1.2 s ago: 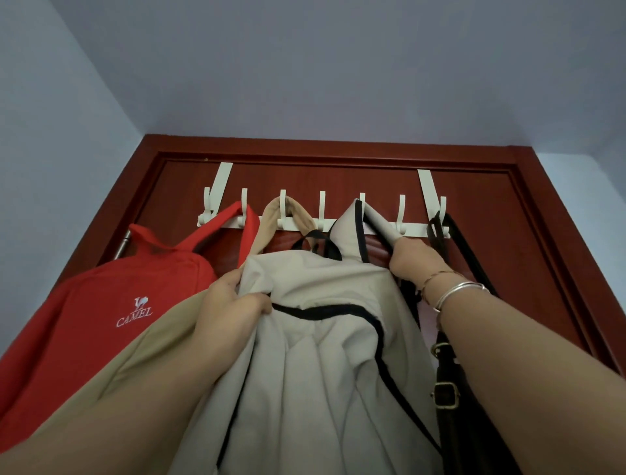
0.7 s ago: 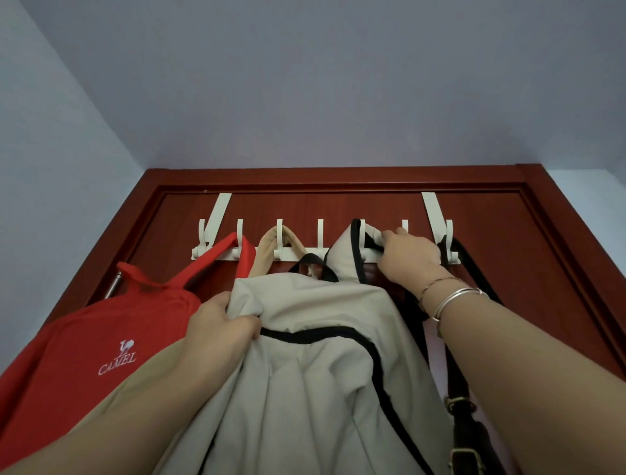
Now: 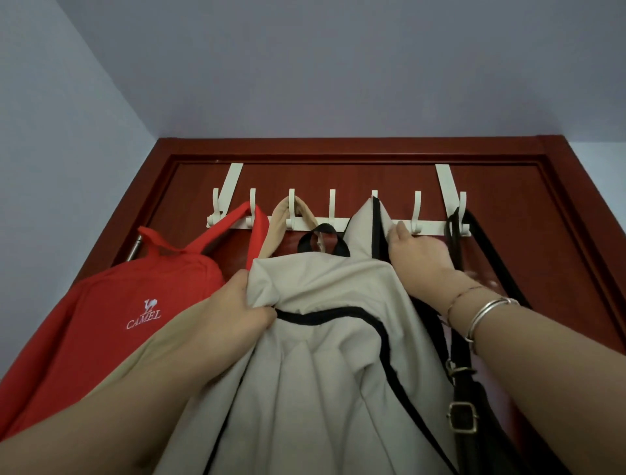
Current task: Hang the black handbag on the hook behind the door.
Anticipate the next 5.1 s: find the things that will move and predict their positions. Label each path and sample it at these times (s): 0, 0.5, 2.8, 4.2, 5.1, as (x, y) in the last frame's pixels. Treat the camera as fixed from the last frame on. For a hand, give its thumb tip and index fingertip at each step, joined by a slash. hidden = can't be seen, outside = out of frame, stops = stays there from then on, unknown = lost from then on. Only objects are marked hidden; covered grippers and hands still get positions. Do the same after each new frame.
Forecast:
light gray backpack with black trim: (318, 377) outside outside outside outside
tan canvas backpack: (156, 348) (156, 348) outside outside outside
left hand: (269, 310)/(268, 284) (171, 366)/(160, 319) outside outside outside
right hand: (405, 250)/(397, 225) (267, 301)/(249, 285) outside outside outside

